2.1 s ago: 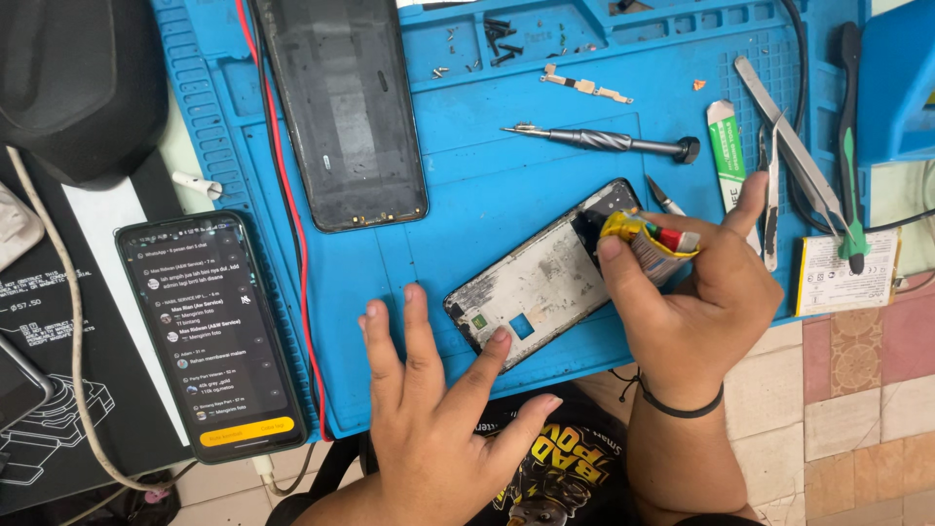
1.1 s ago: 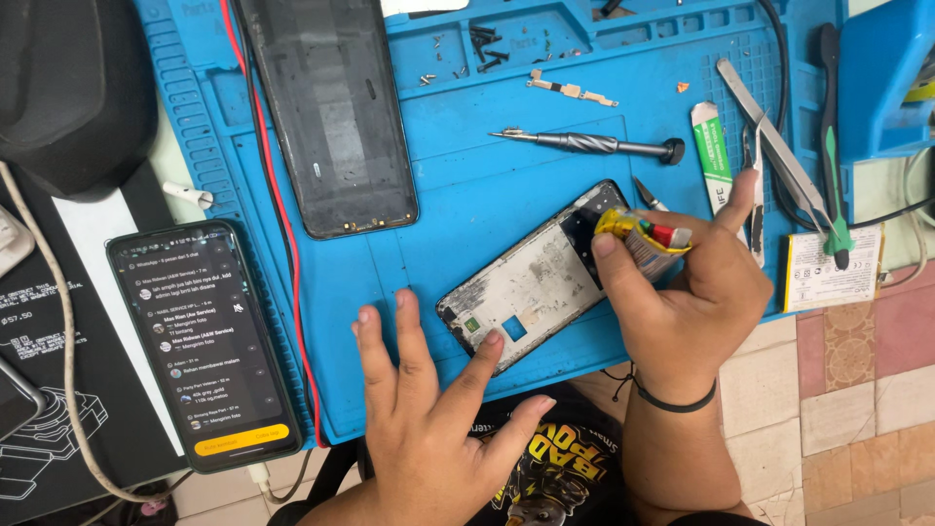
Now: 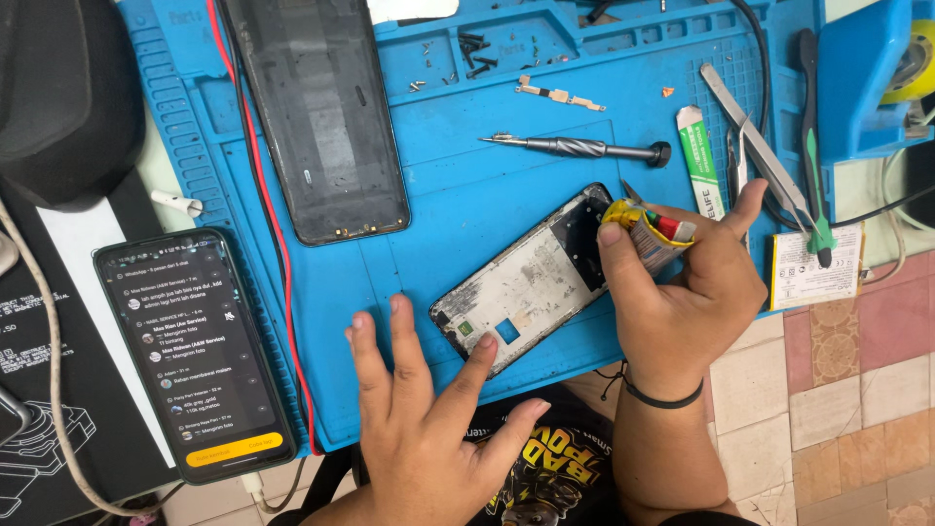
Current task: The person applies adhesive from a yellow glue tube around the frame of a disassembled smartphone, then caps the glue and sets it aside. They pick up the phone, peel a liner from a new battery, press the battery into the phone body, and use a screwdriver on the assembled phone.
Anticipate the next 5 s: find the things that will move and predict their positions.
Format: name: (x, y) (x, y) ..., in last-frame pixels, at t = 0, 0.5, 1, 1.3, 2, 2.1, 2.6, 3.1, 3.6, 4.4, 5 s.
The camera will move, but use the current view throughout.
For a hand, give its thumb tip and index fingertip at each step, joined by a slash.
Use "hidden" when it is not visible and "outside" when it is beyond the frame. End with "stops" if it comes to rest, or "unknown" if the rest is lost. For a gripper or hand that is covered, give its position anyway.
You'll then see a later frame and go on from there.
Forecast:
yellow glue tube: (643, 234) (643, 232) (650, 227) (654, 228) (772, 224) (793, 237) (458, 448) (519, 448) (698, 229) (622, 258) (712, 253)
right hand: (616, 223)/(644, 226) (617, 222)/(645, 221) (622, 217)/(647, 225) (626, 219)/(650, 233) (742, 231)/(776, 213) (775, 265)/(795, 237) outside/(501, 421) outside/(535, 402) (660, 250)/(715, 218) (595, 265)/(634, 257) (656, 274)/(715, 249)

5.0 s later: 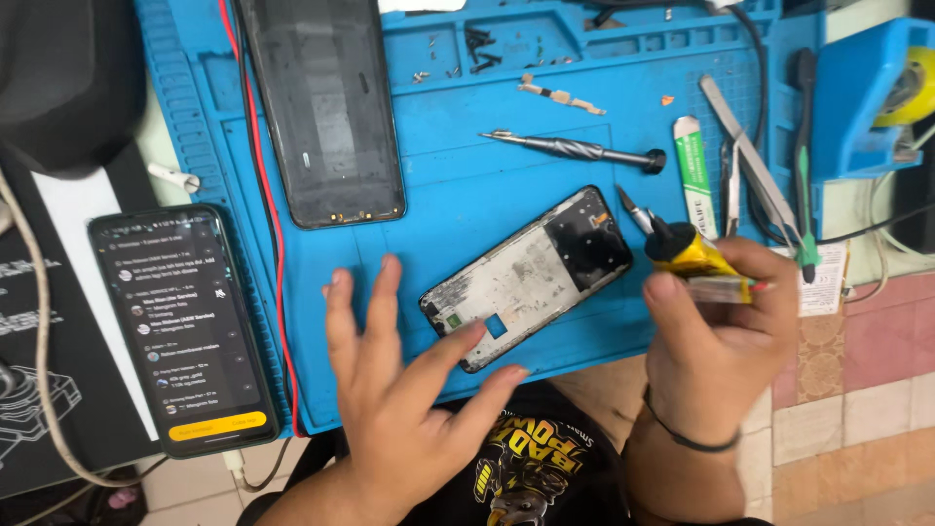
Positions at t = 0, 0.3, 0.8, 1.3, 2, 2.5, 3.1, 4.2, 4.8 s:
yellow glue tube: (701, 263) (499, 444) (411, 421) (452, 417) (461, 415) (409, 398) (447, 432) (528, 444) hidden
small white glue cap: (174, 178) (174, 178) (174, 178) (174, 178) (174, 178) (306, 302) (482, 466) hidden hidden
left hand: (509, 374)/(469, 325) (491, 492)/(493, 378) (414, 420)/(423, 387) (475, 419)/(475, 389) (501, 430)/(488, 402) (444, 395)/(428, 366) (503, 439)/(484, 385) (568, 460)/(548, 356) (449, 386)/(423, 388)
right hand: (645, 281)/(704, 259) (462, 479)/(504, 411) (735, 278)/(747, 262) (822, 223)/(822, 219) (684, 191)/(692, 166) (221, 84)/(207, 70) (506, 430)/(488, 411) (547, 435)/(579, 424) unknown

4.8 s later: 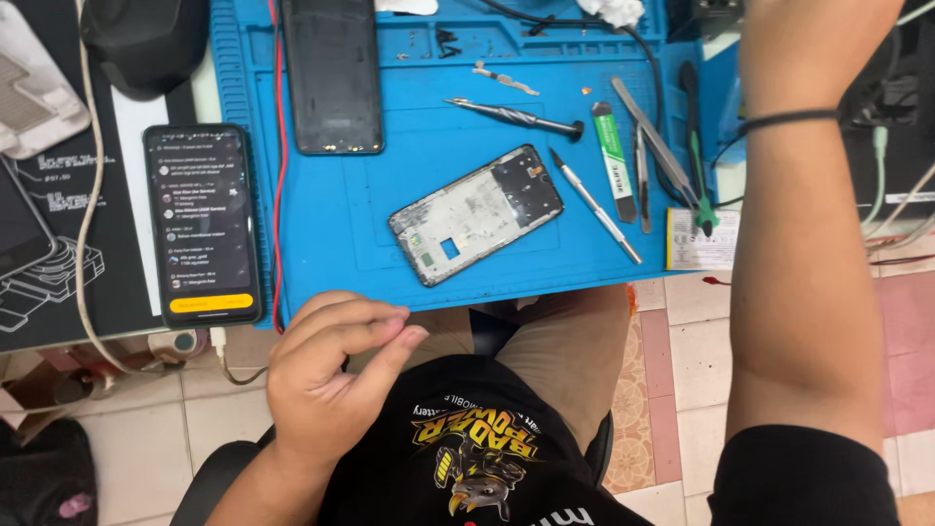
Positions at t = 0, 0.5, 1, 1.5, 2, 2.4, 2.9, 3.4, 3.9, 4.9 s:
silver craft knife: (596, 206) (596, 206) (585, 193) (637, 209) (636, 180) (623, 145) (597, 137) (834, 157) (749, 347) (692, 276)
left hand: (415, 330)/(391, 324) (372, 310)/(362, 283) (392, 289)/(368, 261) (500, 292)/(461, 244) (509, 294)/(469, 248) (508, 295)/(467, 250) (509, 292)/(467, 247) (501, 289)/(460, 244) (457, 299)/(423, 250) (415, 292)/(382, 245)

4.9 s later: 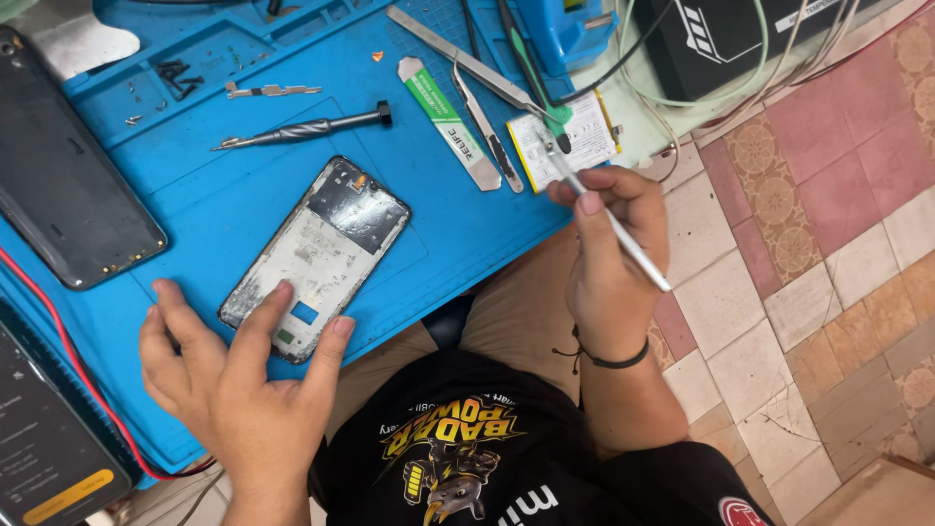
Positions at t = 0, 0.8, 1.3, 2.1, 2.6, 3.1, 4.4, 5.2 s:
bare smartphone frame: (316, 259) (316, 259) (316, 259) (316, 259) (316, 259) (316, 259) (265, 350) (266, 386)
silver craft knife: (602, 210) (656, 279) (570, 233) (446, 171) stops
left hand: (346, 330)/(289, 300) (346, 331)/(285, 300) (373, 315)/(305, 284) (393, 330)/(310, 289) (326, 291)/(235, 240) (280, 293)/(214, 245) (259, 374)/(247, 258) (252, 419)/(301, 280)
right hand: (592, 204)/(599, 185) (638, 267)/(654, 265) (562, 240)/(582, 226) (389, 87)/(413, 73) (484, 233)/(489, 236) (460, 328)/(450, 336) (391, 33)/(411, 32) unknown

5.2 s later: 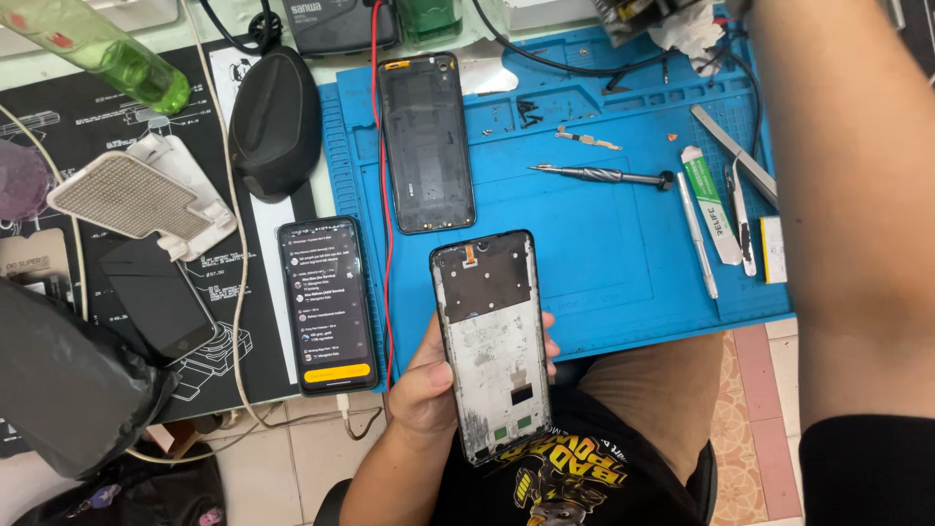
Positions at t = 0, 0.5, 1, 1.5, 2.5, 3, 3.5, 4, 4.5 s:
bare smartphone frame: (491, 346) (490, 334) (494, 332) (489, 323) (498, 319) (513, 305) (534, 312) (580, 335) (577, 336)
yellow-backed replacement phone screen: hidden (605, 275) (558, 278) (665, 253) (666, 256) (671, 289) (597, 329) (607, 325) (599, 340)
left hand: (444, 370)/(502, 278) (436, 362)/(488, 253) (426, 347)/(485, 258) (425, 348)/(482, 256) (442, 350)/(461, 256) (485, 354)/(466, 248) (520, 368)/(481, 252) (571, 409)/(540, 283) (579, 426)/(560, 310)

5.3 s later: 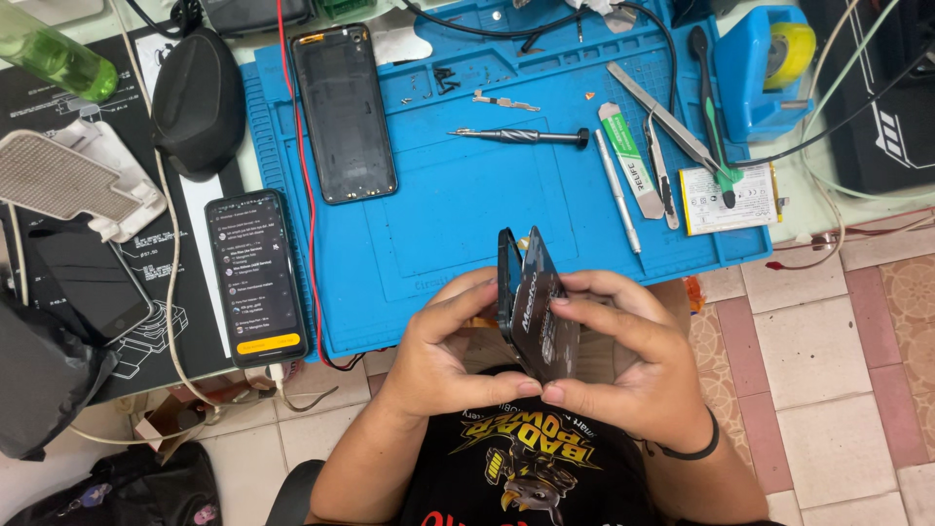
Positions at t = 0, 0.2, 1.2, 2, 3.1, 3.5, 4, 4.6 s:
bare smartphone frame: (510, 304) (513, 305) (515, 325) (519, 334) (528, 341) (529, 344) (523, 332) (523, 305)
yellow-backed replacement phone screen: (545, 314) (544, 314) (532, 327) (535, 336) (543, 341) (545, 345) (538, 332) (533, 304)
left hand: (527, 393)/(499, 284) (526, 397)/(505, 287) (516, 404)/(504, 296) (515, 417)/(519, 309) (525, 429)/(524, 318) (525, 429)/(526, 319) (526, 419)/(533, 318) (530, 363)/(504, 261)
right hand: (547, 395)/(558, 302) (547, 393)/(556, 306) (533, 413)/(538, 324) (532, 421)/(541, 337) (547, 429)/(548, 342) (544, 434)/(550, 345) (541, 420)/(544, 335) (541, 373)/(539, 285)

